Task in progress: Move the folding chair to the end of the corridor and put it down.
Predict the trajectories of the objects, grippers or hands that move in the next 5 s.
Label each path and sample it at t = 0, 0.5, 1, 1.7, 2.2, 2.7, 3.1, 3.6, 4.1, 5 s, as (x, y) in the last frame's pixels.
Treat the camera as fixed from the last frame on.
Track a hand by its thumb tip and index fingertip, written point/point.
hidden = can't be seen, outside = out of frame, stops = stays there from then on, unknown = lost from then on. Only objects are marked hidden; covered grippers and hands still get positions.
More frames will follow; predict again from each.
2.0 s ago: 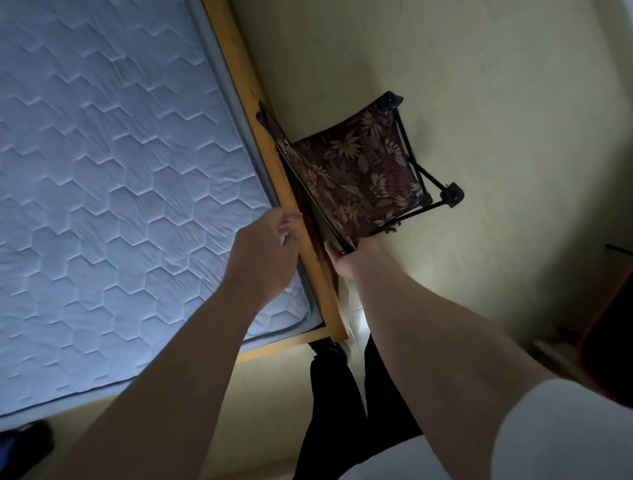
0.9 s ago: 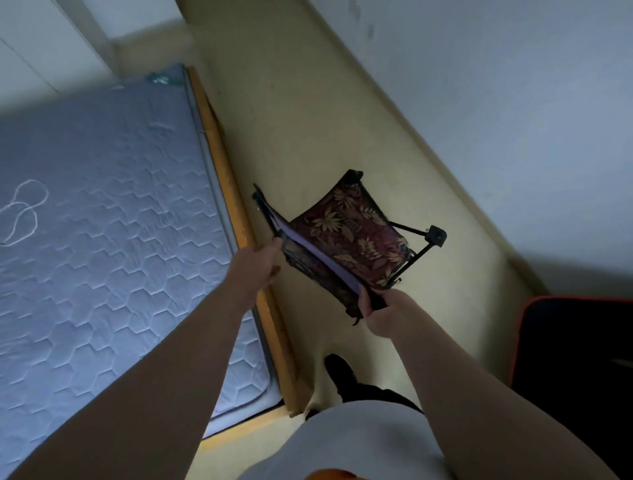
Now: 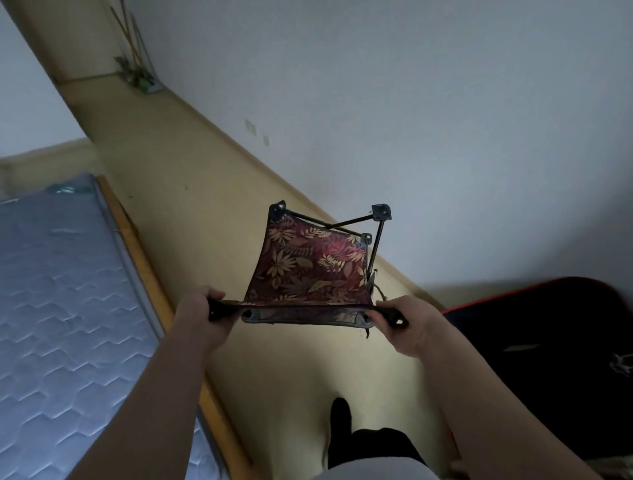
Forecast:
floral folding chair with blue back: (309, 280) (294, 211) (247, 161) (183, 104) (180, 71) (140, 56) (122, 44) (100, 27) (79, 17) (77, 1)
left hand: (227, 296)/(223, 294) (229, 215)/(222, 211) (181, 169)/(182, 168) (131, 102)/(130, 105) (137, 71)/(136, 74) (101, 52)/(98, 54) (88, 41)/(86, 44) (67, 22)/(64, 25) (51, 12)/(48, 12) outside
right hand: (370, 308)/(369, 307) (361, 199)/(362, 204) (298, 133)/(295, 148) (222, 84)/(224, 97) (211, 53)/(214, 66) (166, 39)/(170, 47) (150, 34)/(153, 39) (124, 18)/(127, 27) (102, 9)/(105, 15) outside/(101, 4)

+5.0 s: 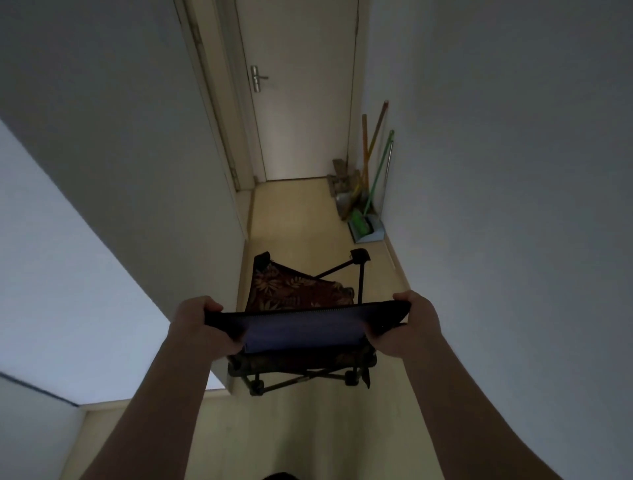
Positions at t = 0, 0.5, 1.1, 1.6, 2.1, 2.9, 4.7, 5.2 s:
floral folding chair with blue back: (304, 321) (286, 205) (293, 151) (285, 120) (277, 98) (283, 105) (284, 147) (284, 144)
left hand: (227, 316)/(220, 314) (243, 190)/(237, 197) (258, 145)/(254, 149) (258, 117)/(254, 120) (255, 96)/(253, 95) (263, 102)/(262, 104) (266, 145)/(267, 145) (266, 141)/(266, 146)
right hand: (383, 298)/(380, 301) (340, 196)/(341, 202) (329, 144)/(331, 154) (314, 114)/(316, 124) (303, 98)/(306, 106) (303, 100)/(304, 105) (304, 145)/(303, 147) (305, 140)/(307, 145)

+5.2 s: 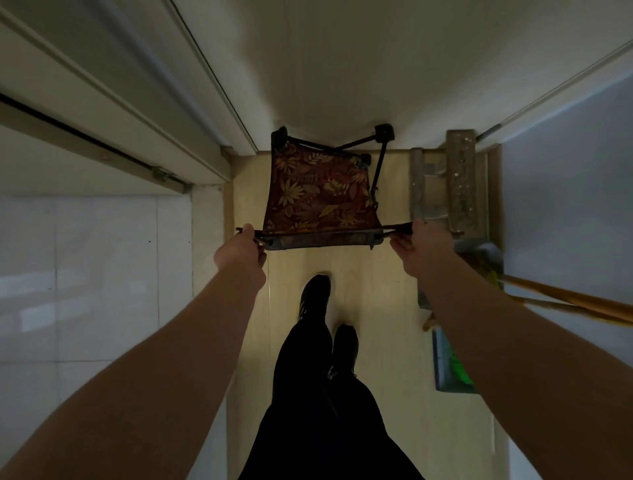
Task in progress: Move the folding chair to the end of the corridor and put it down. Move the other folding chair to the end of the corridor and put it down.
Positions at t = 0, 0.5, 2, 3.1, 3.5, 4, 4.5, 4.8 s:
left hand: (252, 227)/(254, 232) (255, 208)/(260, 225) unknown

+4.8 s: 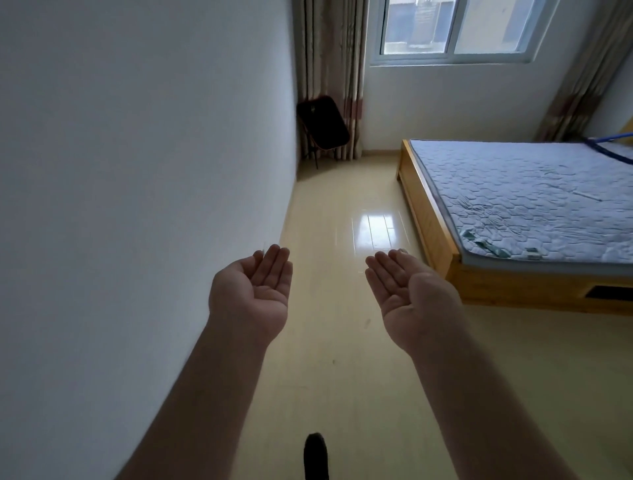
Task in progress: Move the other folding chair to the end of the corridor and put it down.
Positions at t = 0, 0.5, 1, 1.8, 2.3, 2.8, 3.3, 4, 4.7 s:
left hand: (259, 267)/(269, 252) (304, 152)/(309, 144) (328, 110)/(331, 105) (350, 84)/(352, 80) (357, 74)/(359, 71) (350, 71)/(352, 68) (347, 68)/(348, 66) (329, 70)/(329, 69) (320, 87)/(320, 90)
right hand: (391, 257)/(382, 254) (371, 148)/(368, 151) (378, 108)/(376, 110) (386, 77)/(383, 80) (388, 71)/(385, 74) (376, 64)/(374, 66) (368, 61)/(366, 63) (343, 62)/(342, 65) (326, 85)/(326, 88)

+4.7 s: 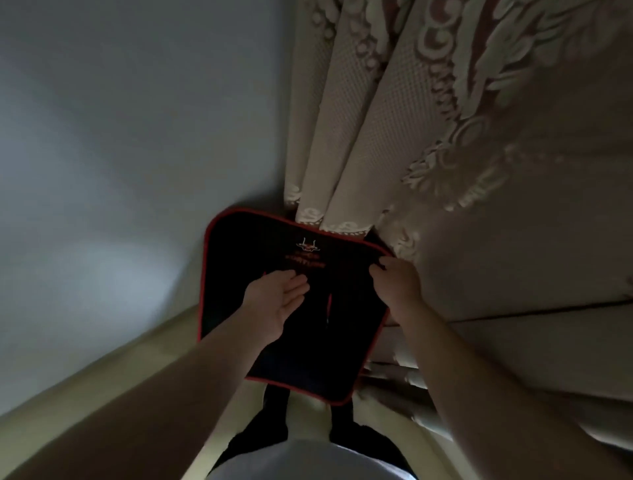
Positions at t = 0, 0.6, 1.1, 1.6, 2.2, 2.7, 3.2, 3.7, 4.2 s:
black folding chair with red trim: (295, 307) (296, 300) (288, 306) (268, 320) (240, 328) (224, 339) (231, 340) (229, 341) (214, 347)
left hand: (287, 278)/(297, 277) (290, 306)/(300, 301) (302, 329)/(311, 325) (332, 389)/(324, 370) (303, 427)/(289, 410) (216, 475)/(214, 443) (160, 475)/(123, 478) (144, 454)/(129, 429) (146, 442)/(92, 461)
right hand: (374, 267)/(369, 270) (375, 269)/(377, 261) (374, 294)/(373, 288) (357, 342)/(346, 323) (299, 391)/(287, 371) (259, 414)/(248, 386) (233, 406)/(241, 389) (295, 347)/(319, 326) (301, 318)/(301, 317)

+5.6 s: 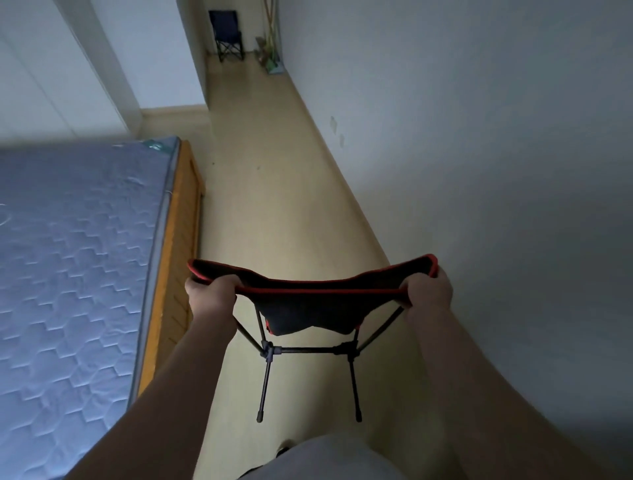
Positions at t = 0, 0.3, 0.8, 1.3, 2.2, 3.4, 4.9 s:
black folding chair with red trim: (313, 304) (276, 273) (273, 202) (258, 129) (234, 70) (225, 22) outside
left hand: (239, 282)/(212, 273) (209, 256)/(183, 241) (215, 188)/(194, 175) (209, 124)/(191, 113) (200, 61)/(191, 57) (202, 14)/(197, 11) outside
right hand: (406, 289)/(420, 264) (361, 259)/(379, 235) (339, 185)/(355, 171) (311, 115)/(317, 99) (271, 59)/(278, 52) (250, 17)/(255, 14) outside

